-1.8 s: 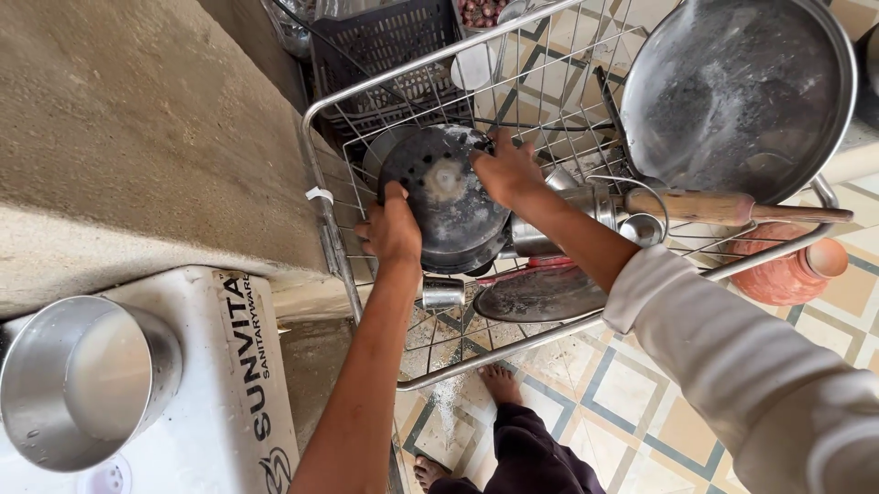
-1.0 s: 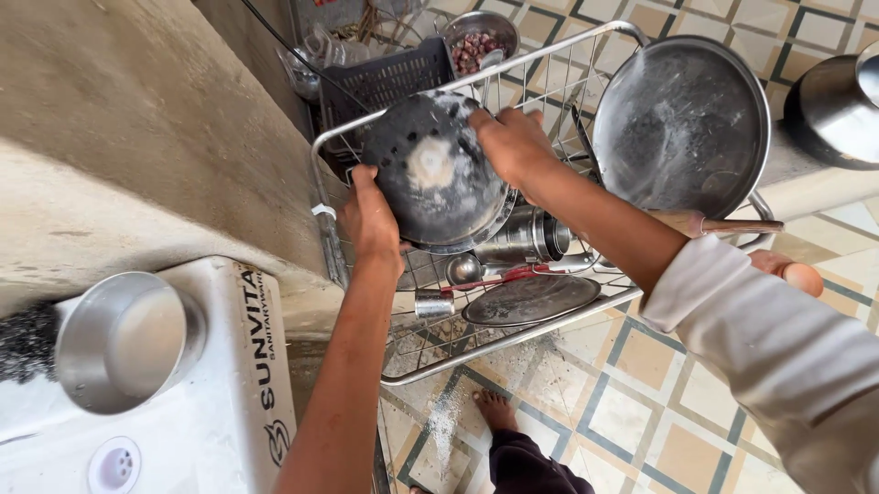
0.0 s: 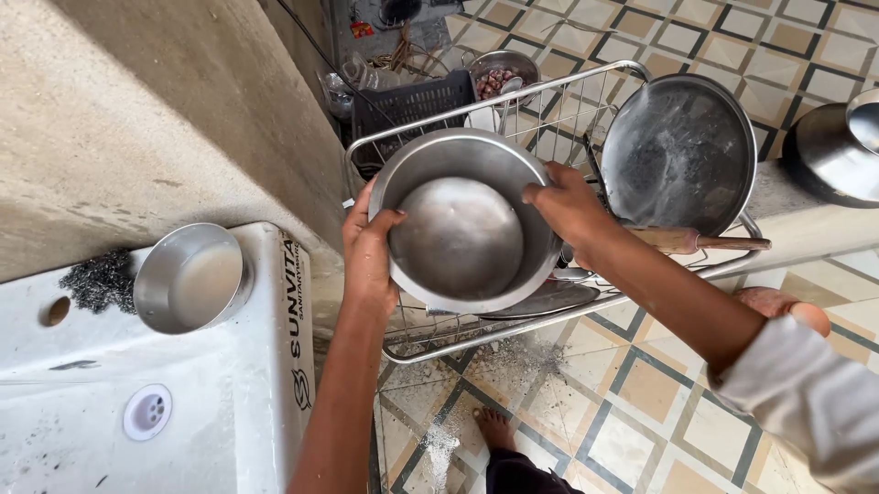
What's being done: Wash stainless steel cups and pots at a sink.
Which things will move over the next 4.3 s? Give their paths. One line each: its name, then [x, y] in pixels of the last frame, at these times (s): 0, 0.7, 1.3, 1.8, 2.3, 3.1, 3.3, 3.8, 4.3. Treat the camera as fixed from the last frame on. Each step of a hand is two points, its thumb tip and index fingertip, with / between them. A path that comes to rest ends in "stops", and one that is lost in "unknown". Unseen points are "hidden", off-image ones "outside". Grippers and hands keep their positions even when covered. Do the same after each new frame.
steel pot with blackened bottom: [463, 222] [392, 213] outside outside outside outside outside outside outside
left hand: [401, 217]/[390, 172] [264, 256]/[252, 143] outside outside outside outside outside outside/[148, 481] outside/[155, 491]
right hand: [525, 195]/[517, 185] [508, 155]/[478, 106] [21, 431]/outside outside outside/[10, 352] outside outside outside outside

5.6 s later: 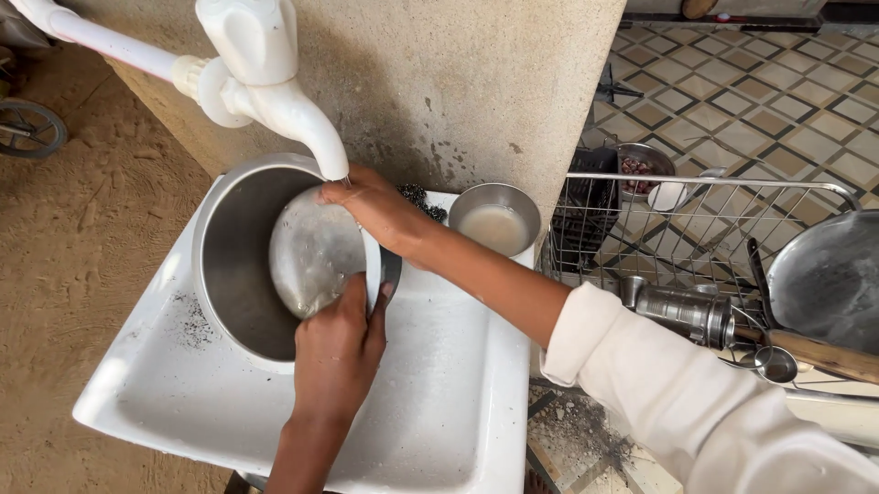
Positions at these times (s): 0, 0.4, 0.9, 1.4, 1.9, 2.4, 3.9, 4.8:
steel pot with blackened bottom: [295, 261] [290, 291] [340, 327] [336, 329] [327, 281] [305, 264] [340, 298] [375, 298]
steel wool scrubber: [419, 203] [419, 203] [419, 203] [419, 203] [419, 203] [419, 203] [449, 194] [480, 209]
left hand: [384, 295]/[367, 301] [262, 243]/[282, 254] [262, 259]/[286, 254] [295, 233]/[312, 229] [269, 153]/[289, 158] [417, 326]/[383, 274] [316, 259]/[328, 262] [341, 268]/[354, 260]
right hand: [321, 193]/[318, 177] [264, 204]/[253, 197] [297, 275]/[282, 263] [310, 245]/[313, 250] [328, 209]/[314, 196] [326, 184]/[319, 175] [486, 195]/[449, 161] [501, 221]/[483, 175]

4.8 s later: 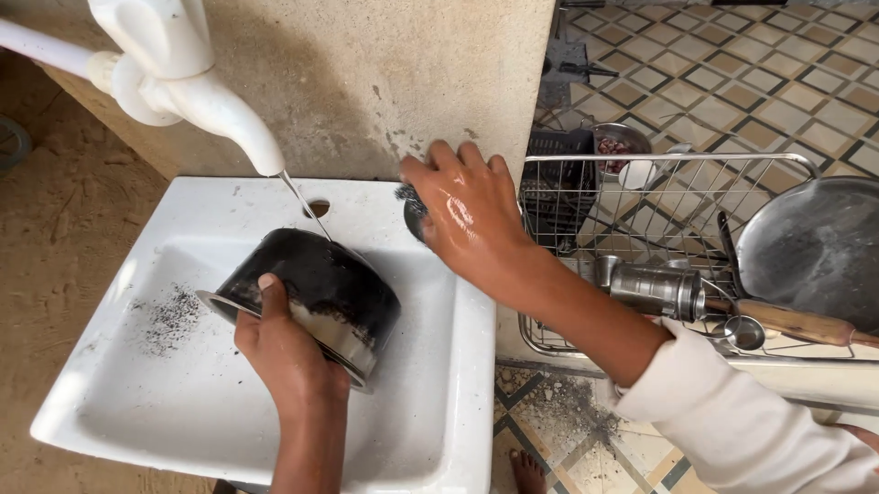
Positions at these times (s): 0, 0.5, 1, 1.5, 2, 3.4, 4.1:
steel pot with blackened bottom: [305, 307] [287, 368] [264, 345] [262, 355] [256, 363] [256, 370] [257, 354]
steel wool scrubber: [412, 207] [242, 270] [237, 276] [232, 280] [228, 285] [220, 279] [162, 387]
left hand: [263, 280]/[281, 270] [201, 367]/[253, 331] [158, 360]/[201, 325] [151, 382]/[181, 343] [146, 380]/[184, 365] [142, 403]/[156, 380] [149, 396]/[184, 364]
right hand: [433, 218]/[409, 172] [225, 284]/[233, 270] [220, 410]/[207, 369] [205, 267]/[243, 266] [214, 273]/[219, 275] [204, 281]/[219, 267] [177, 404]/[153, 377]

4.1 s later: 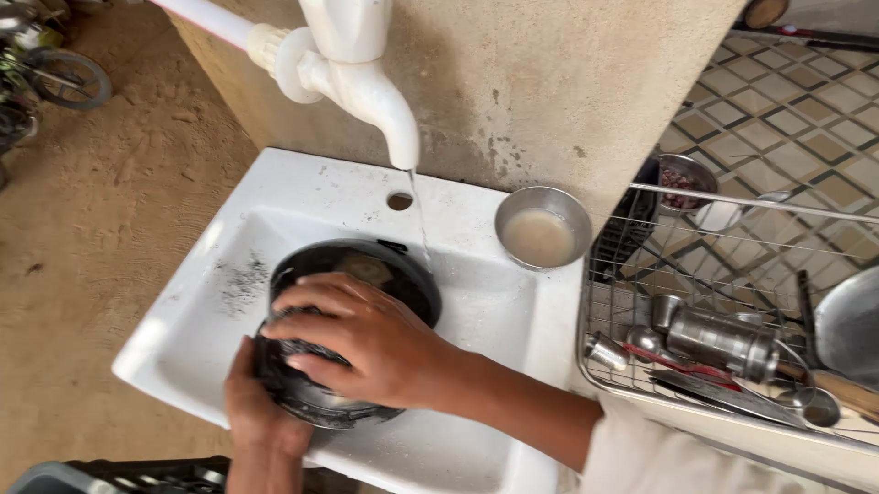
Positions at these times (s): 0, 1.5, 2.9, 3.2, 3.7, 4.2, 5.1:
steel pot with blackened bottom: [349, 329] [383, 330] [375, 338] [374, 334] [386, 334] [384, 331] [377, 334]
steel wool scrubber: [302, 346] [351, 338] hidden hidden hidden [316, 339] [312, 300]
left hand: [253, 347]/[285, 324] [413, 408]/[418, 394] [428, 416]/[416, 397] [424, 412]/[419, 391] [435, 410]/[417, 400] [425, 417]/[417, 407] [432, 407]/[418, 389]
right hand: [309, 365]/[289, 334] [372, 334]/[331, 329] [393, 329]/[383, 322] [432, 340]/[417, 327] [405, 387]/[398, 390] [307, 321]/[325, 307] [331, 284]/[316, 285]

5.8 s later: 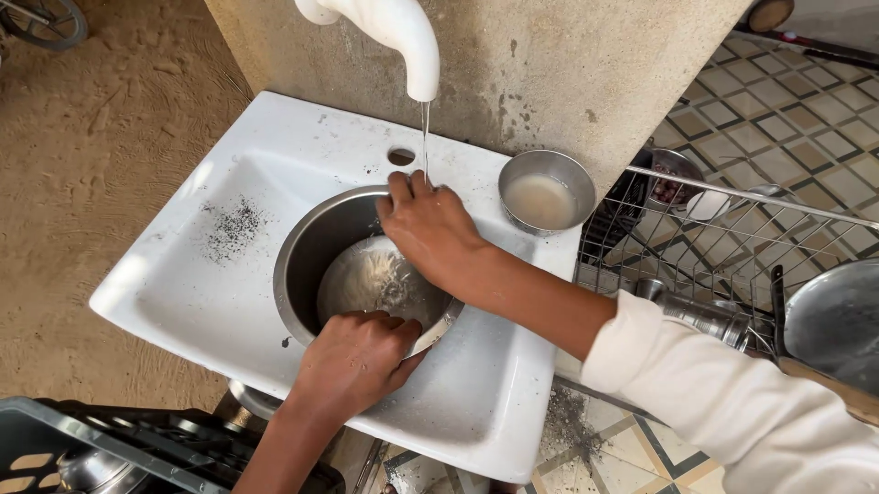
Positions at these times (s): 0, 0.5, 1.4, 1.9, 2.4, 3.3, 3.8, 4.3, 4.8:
steel pot with blackened bottom: [371, 276] [375, 278] [374, 269] [375, 241] [366, 218] [398, 215] [382, 192] [395, 152] [403, 164]
steel wool scrubber: [352, 257] [436, 222] [453, 165] [502, 138] stops
left hand: [419, 358]/[408, 337] [418, 357]/[408, 333] [413, 337]/[409, 322] [380, 144]/[339, 178] [418, 96]/[373, 130] [454, 70]/[421, 103] [467, 131]/[468, 106] [464, 84]/[453, 37] [366, 35]/[354, 64]
right hand: [413, 222]/[403, 206] [448, 213]/[425, 208] [481, 169]/[446, 149] [412, 165]/[387, 135] [442, 142]/[416, 127] [430, 102]/[443, 137] [438, 90]/[437, 125] [457, 79]/[439, 107] [477, 90]/[467, 116]

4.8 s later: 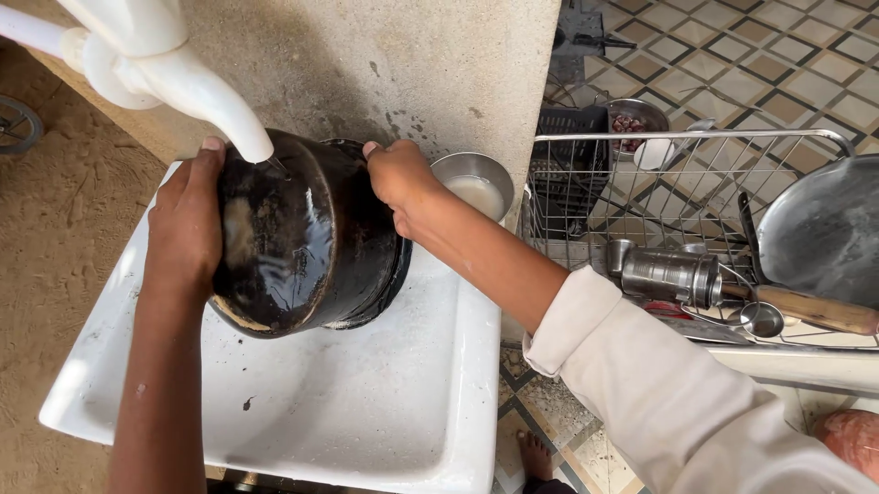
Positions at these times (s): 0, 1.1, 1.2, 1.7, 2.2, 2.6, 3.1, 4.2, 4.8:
steel pot with blackened bottom: [309, 233] [303, 235] [304, 235] [305, 239] [292, 247] [301, 243] [264, 279] [287, 271] [286, 267]
left hand: [211, 137]/[225, 156] [195, 150]/[220, 171] [198, 149]/[220, 170] [192, 148]/[214, 173] [198, 209]/[196, 200] [284, 309]/[309, 276] [164, 364]/[224, 310] [307, 354]/[292, 365] [253, 336]/[230, 313]
right hand: [368, 139]/[370, 164] [281, 154]/[295, 147] [283, 151]/[299, 151] [250, 203]/[240, 153] [260, 234]/[249, 161] [252, 233]/[247, 158] [170, 269]/[158, 186] [363, 202]/[333, 143] [357, 208]/[317, 149]

